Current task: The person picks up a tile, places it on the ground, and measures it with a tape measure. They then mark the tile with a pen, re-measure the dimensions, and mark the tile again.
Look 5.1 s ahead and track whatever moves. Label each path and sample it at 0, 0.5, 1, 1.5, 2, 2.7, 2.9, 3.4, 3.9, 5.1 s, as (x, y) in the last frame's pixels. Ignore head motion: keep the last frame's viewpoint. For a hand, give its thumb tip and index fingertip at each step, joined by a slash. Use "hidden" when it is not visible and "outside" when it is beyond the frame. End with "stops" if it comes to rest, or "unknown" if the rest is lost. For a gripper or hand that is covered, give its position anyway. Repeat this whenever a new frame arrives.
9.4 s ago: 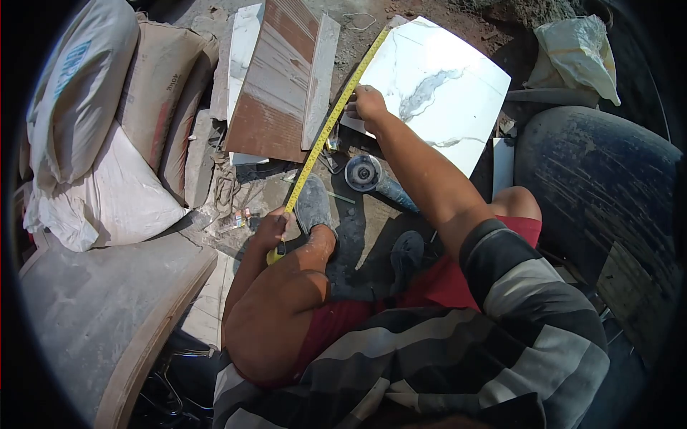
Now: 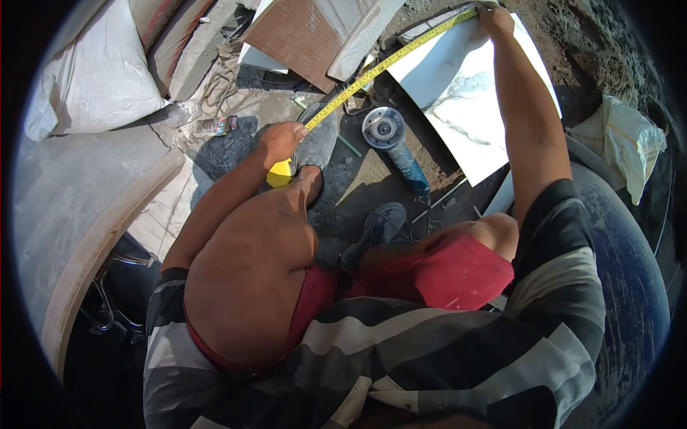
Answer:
yellow tape measure: (280, 174) (292, 178) (292, 177) (293, 177) (292, 177) (290, 177) (290, 177) (290, 177) (292, 176) (301, 154)
white marble-patterned tile: (472, 94) (472, 94) (472, 94) (472, 94) (472, 94) (472, 94) (472, 94) (472, 94) (472, 94) (517, 97)
left hand: (307, 132)/(299, 140) (316, 139)/(309, 143) (314, 138)/(307, 142) (315, 136)/(308, 141) (316, 135)/(308, 142) (314, 135)/(307, 143) (314, 135)/(306, 143) (315, 136)/(308, 143) (307, 136)/(302, 140) (306, 98)/(300, 114)

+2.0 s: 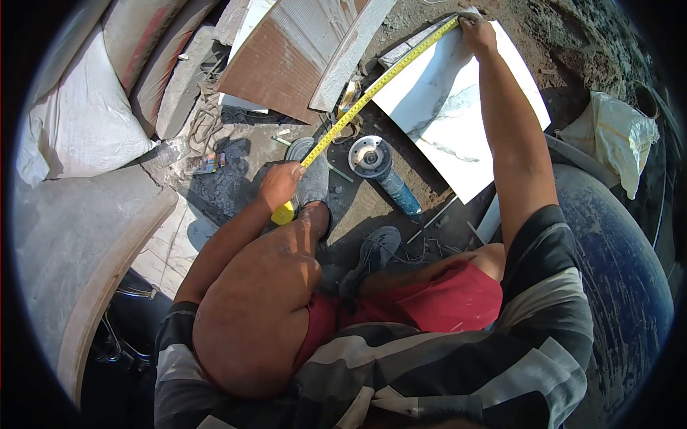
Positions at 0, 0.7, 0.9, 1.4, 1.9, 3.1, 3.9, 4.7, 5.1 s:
yellow tape measure: (283, 213) (281, 213) (281, 214) (282, 213) (284, 212) (288, 199) (263, 207) (251, 223) (258, 219)
white marble-patterned tile: (459, 107) (459, 107) (459, 107) (459, 107) (459, 107) (495, 107) (517, 121) (483, 106) (462, 102)
left hand: (303, 169)/(296, 176) (302, 169)/(295, 177) (302, 169)/(295, 177) (303, 170)/(296, 177) (295, 171)/(291, 174) (286, 144)/(284, 157) (257, 151)/(260, 164) (267, 172)/(263, 186) (280, 168)/(273, 181)
right hand: (461, 19)/(462, 14) (460, 18)/(460, 14) (460, 18)/(459, 13) (460, 19)/(459, 13) (516, 101)/(530, 113) (525, 186)/(521, 179) (588, 84)/(585, 64) (522, 38)/(526, 43) (510, 39)/(519, 41)

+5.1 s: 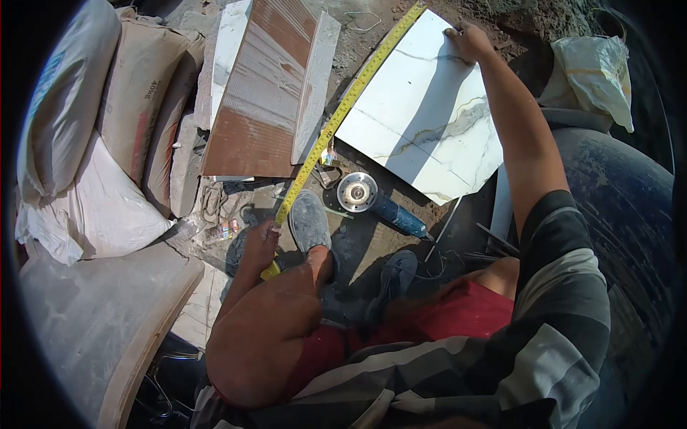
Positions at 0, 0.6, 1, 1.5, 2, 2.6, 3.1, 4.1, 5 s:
yellow tape measure: (269, 269) (284, 254) (293, 231) (297, 234) (298, 234) (295, 233) (308, 237) (318, 182) (299, 232)
left hand: (277, 223)/(276, 235) (295, 206)/(292, 214) (308, 177)/(303, 183) (312, 185)/(310, 191) (313, 184)/(310, 193) (313, 188)/(311, 189) (317, 191)/(314, 194) (313, 190)/(311, 190) (311, 189)/(316, 194)
right hand: (445, 31)/(457, 29) (444, 35)/(450, 31) (429, 22)/(434, 15) (426, 22)/(428, 14) (422, 21)/(425, 11) (395, 22)/(402, 15) (262, 206)/(266, 200) (228, 247)/(227, 241) (414, 339)/(393, 338)

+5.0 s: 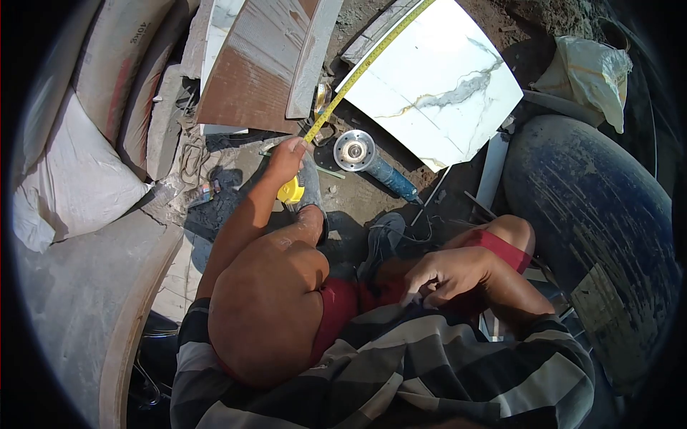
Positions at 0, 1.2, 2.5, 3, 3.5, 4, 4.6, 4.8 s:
yellow tape measure: (290, 191) (282, 190) (282, 190) (286, 191) (291, 197) (336, 195) (393, 248) (392, 248)
blue pen: hidden (398, 39) (380, 38) (378, 39) (439, 27) (559, 113) (497, 158) (492, 161)
left hand: (305, 145)/(310, 151) (302, 141)/(306, 151) (303, 142)/(306, 151) (303, 143)/(307, 151) (307, 145)/(310, 155) (377, 140)/(373, 155) (416, 207)/(412, 213) (412, 208)/(409, 216)
right hand: (427, 301)/(405, 301) (376, 52)/(380, 47) (371, 54)/(369, 42) (366, 53)/(373, 45) (414, 40)/(414, 32) (552, 99)/(547, 94) (496, 148)/(496, 145) (489, 150)/(492, 147)

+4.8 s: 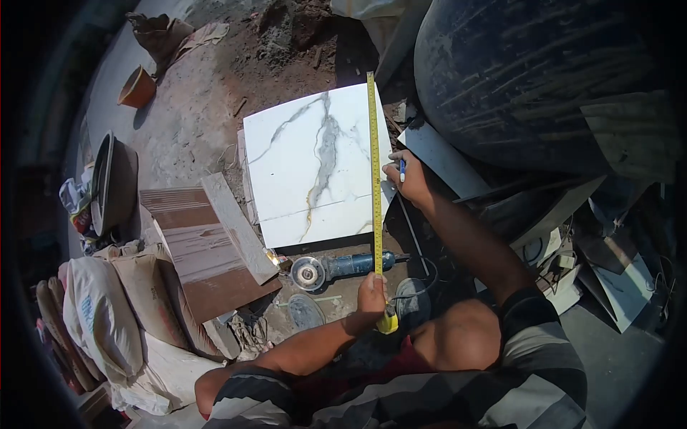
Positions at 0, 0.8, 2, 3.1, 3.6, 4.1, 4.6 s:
yellow tape measure: (388, 321) (416, 313) (430, 300) stops
blue pen: (403, 169) (406, 190) (431, 188) (427, 182) stops
left hand: (380, 277)/(385, 283) (403, 280)/(408, 284) (414, 277)/(417, 280) stops
right hand: (384, 169)/(390, 160) (390, 189)/(397, 179) (417, 175)/(410, 173) (405, 187)/(410, 182) stops

